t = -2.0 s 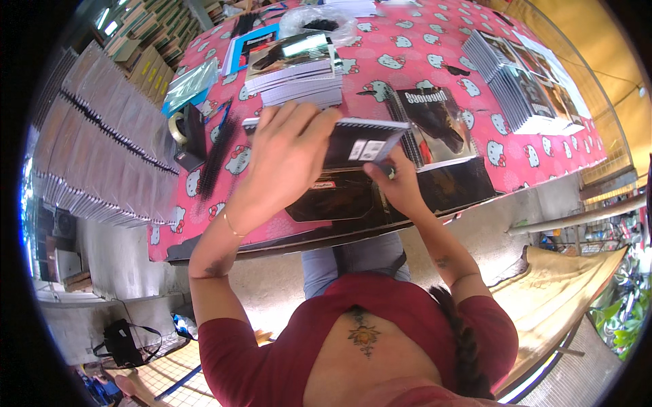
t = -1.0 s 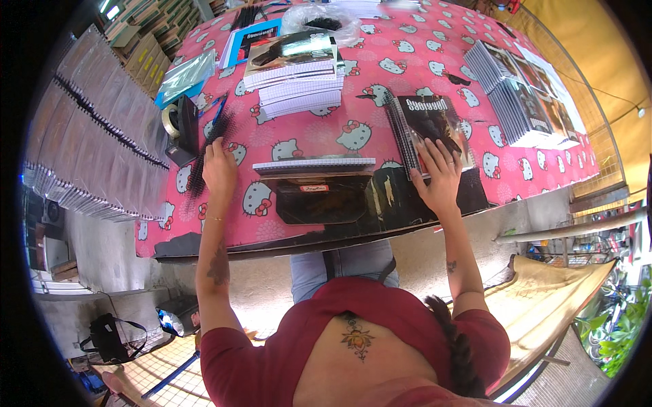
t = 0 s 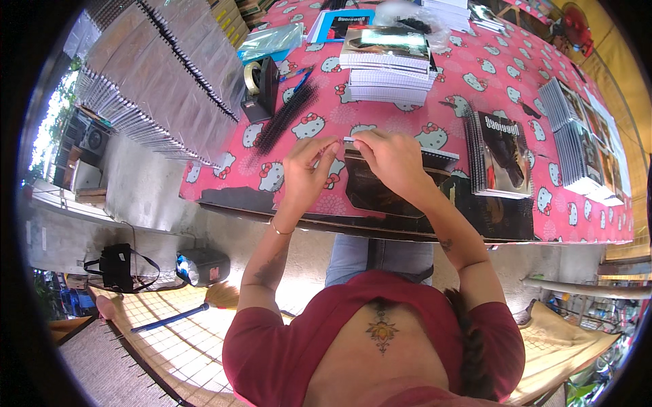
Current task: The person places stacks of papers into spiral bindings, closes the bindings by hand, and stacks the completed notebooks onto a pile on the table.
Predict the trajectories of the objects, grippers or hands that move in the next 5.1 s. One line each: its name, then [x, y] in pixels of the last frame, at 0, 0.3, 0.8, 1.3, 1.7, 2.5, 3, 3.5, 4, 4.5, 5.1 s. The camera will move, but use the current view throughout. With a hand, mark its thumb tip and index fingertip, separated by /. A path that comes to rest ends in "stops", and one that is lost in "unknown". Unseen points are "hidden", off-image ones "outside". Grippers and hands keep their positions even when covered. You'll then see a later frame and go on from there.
Warriors notebook: [423, 159] [423, 159] [420, 161] [374, 154] [373, 154] [404, 165] [412, 169] [415, 168] [384, 161] [381, 161] [364, 157]
thin black spiral coil: [331, 146] [331, 144] [338, 142] [347, 142] [341, 141] [345, 148] [367, 154] [377, 154] [388, 154] [390, 154] [370, 151]
left hand: [335, 149]/[334, 141] [335, 144]/[333, 142] [346, 150]/[347, 135] [352, 150]/[351, 132] [370, 170]/[345, 133] [399, 197]/[392, 155] [410, 213]/[410, 175] [419, 190]/[412, 145] [423, 207]/[427, 164] [432, 209]/[436, 165] [431, 169]/[434, 160]
right hand: [358, 144]/[361, 141] [357, 145]/[357, 140] [360, 150]/[362, 141] [381, 162]/[383, 148] [383, 156]/[384, 145] [416, 164]/[411, 147] [441, 179]/[449, 145] [429, 172]/[428, 166] [427, 174]/[421, 167] [423, 177]/[420, 170] [446, 168]/[446, 166]

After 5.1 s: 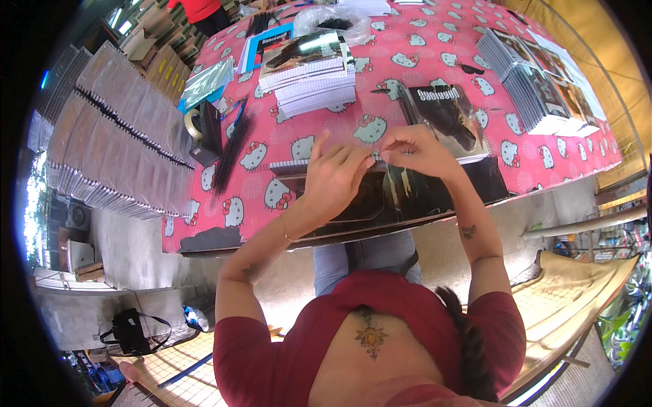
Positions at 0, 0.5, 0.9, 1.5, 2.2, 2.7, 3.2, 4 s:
Warriors notebook: [304, 169] [352, 157] [466, 90] [445, 120] stops
Warriors notebook: [301, 53] [301, 53] [301, 53] [310, 49] [370, 138] [395, 144] [344, 172] [375, 158]
thin black spiral coil: [304, 163] [353, 141] [485, 131] [416, 125] stops
left hand: [367, 161]/[368, 151] [340, 149]/[357, 132] [427, 128]/[444, 124] [330, 80]/[334, 64] [320, 132]/[322, 119] [346, 142]/[351, 124] [286, 173]/[282, 152] [267, 140]/[261, 124]
right hand: [384, 155]/[384, 152] [423, 146]/[428, 128] [471, 159]/[485, 134] [487, 156]/[508, 135] [379, 163]/[383, 143] [393, 170]/[395, 154] [373, 173]/[384, 143] [305, 174]/[299, 155]

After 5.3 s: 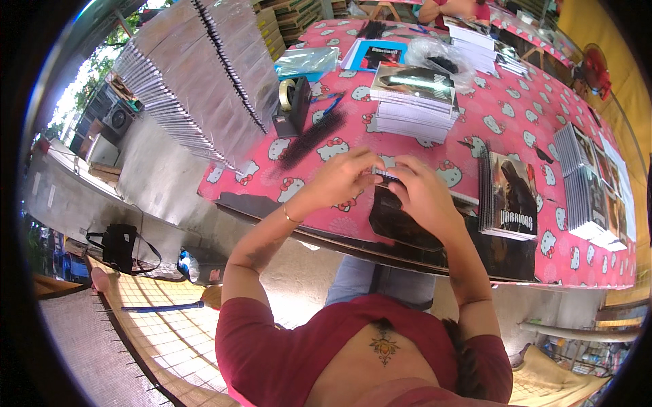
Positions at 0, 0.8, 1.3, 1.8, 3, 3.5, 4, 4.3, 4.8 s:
Warriors notebook: [397, 186] [413, 188] [424, 194] [432, 200] [399, 185] [390, 184] [396, 185] [445, 200] [525, 171]
thin black spiral coil: [372, 171] [378, 171] [369, 168] [389, 182] [399, 177] [388, 176] [386, 176] [439, 192] [498, 156]
left hand: [380, 182]/[386, 166] [403, 204]/[387, 156] [413, 208]/[409, 160] [412, 234]/[422, 194] [437, 225]/[449, 180] [444, 201]/[445, 193] [440, 201]/[438, 192] [426, 194]/[436, 184] [429, 80]/[429, 37]
right hand: [397, 182]/[396, 171] [414, 185]/[411, 176] [434, 195]/[432, 184] [449, 205]/[456, 182] [432, 207]/[428, 196] [458, 203]/[453, 196] [452, 202]/[453, 198] [452, 199]/[463, 191] [543, 191]/[551, 174]

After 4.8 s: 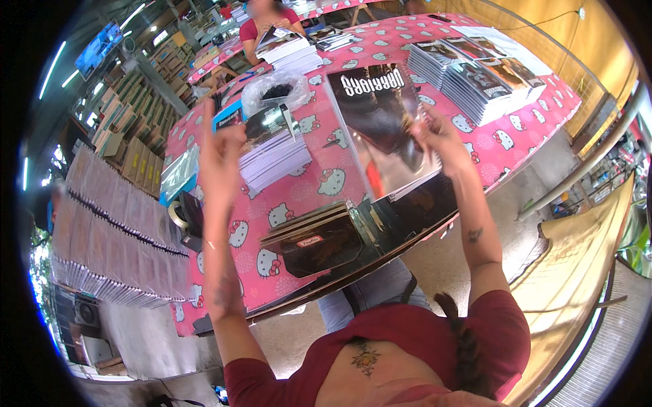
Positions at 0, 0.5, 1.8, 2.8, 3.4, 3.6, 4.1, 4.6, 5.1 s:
Warriors notebook: [382, 127] [392, 140] [399, 151] stops
Warriors notebook: [265, 127] [257, 135] [322, 175] [318, 232] [305, 225] stops
thin black spiral coil: [348, 137] [366, 150] hidden [372, 165] [372, 165] [373, 169] [368, 169] [375, 162] [375, 162]
left hand: [240, 137]/[218, 104] [259, 118]/[255, 104] [295, 168]/[297, 156] [287, 234]/[268, 212] [344, 127]/[331, 104] [388, 116]/[368, 123] [375, 117]/[363, 132] [334, 100]/[327, 89] [231, 205]/[224, 201]
right hand: [410, 128]/[410, 107] [412, 131]/[413, 118] [352, 200]/[353, 180] [335, 226]/[334, 199] [436, 189]/[438, 179] [428, 178]/[419, 182] [391, 166]/[405, 185] [437, 190]/[442, 183] [305, 237]/[293, 212]

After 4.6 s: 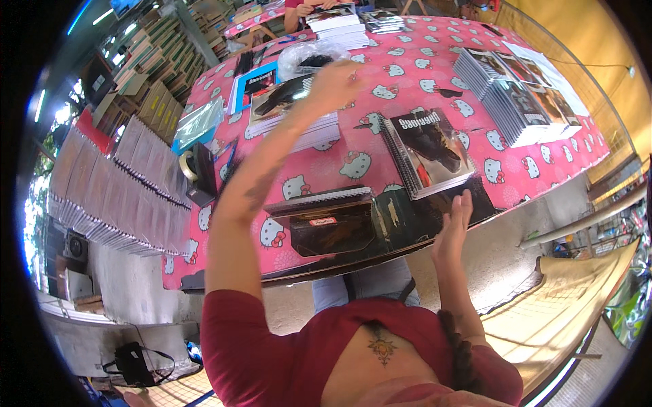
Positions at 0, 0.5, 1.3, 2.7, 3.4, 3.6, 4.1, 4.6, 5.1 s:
Warriors notebook: [318, 202] [318, 202] [356, 185] [348, 186] [327, 176] [337, 173] [299, 194] [301, 202] [327, 198]
thin black spiral coil: hidden hidden [243, 165] [266, 203] [260, 199] [267, 194] [277, 200] [275, 204] [283, 201]
left hand: [368, 81]/[362, 69] [237, 170]/[230, 164] [246, 166]/[242, 156] [271, 210]/[267, 198] [289, 212]/[263, 185] [293, 208]/[261, 181] [317, 227]/[294, 195] [323, 245]/[302, 214] [339, 237]/[320, 199]
right hand: [455, 198]/[460, 191] [313, 220]/[306, 193] [285, 204]/[286, 198] [282, 207]/[279, 196] [291, 202]/[293, 195] [293, 198]/[293, 191] [308, 199]/[309, 191] [324, 207]/[321, 170] [337, 203]/[337, 193]

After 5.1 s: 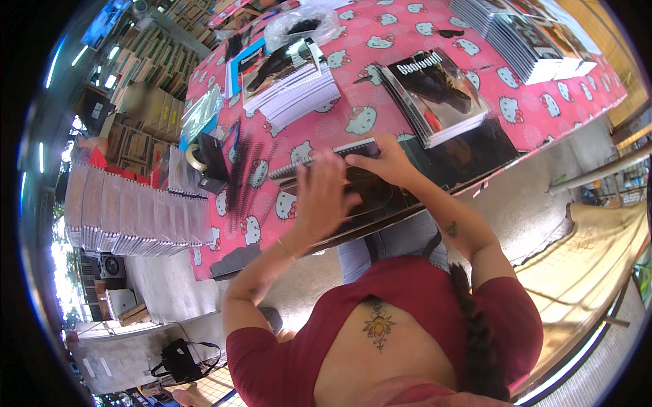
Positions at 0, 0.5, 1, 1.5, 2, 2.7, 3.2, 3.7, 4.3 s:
Warriors notebook: [341, 157] [327, 167] [308, 171] [291, 178] [328, 147] [465, 19] [439, 91] stops
Warriors notebook: [279, 67] [279, 67] [279, 67] [279, 67] [279, 67] [279, 67] [279, 67] [286, 65] [351, 128]
thin black spiral coil: [295, 167] [292, 165] [302, 163] [278, 176] [279, 144] [376, 103] [407, 94] [373, 90] [373, 90]
left hand: [357, 196]/[332, 159] [362, 171]/[336, 131] [379, 187]/[358, 142] [359, 152]/[355, 147] [316, 142]/[318, 128] [427, 3]/outside [425, 101]/[411, 80] [289, 76]/[283, 65] [307, 120]/[308, 112]
right hand: [350, 161]/[349, 151] [359, 159]/[354, 155] [359, 160]/[354, 154] [377, 143]/[372, 138] [365, 156]/[364, 126] [523, 18]/outside [456, 88]/[457, 71] [464, 73]/[467, 56] [374, 145]/[372, 117]

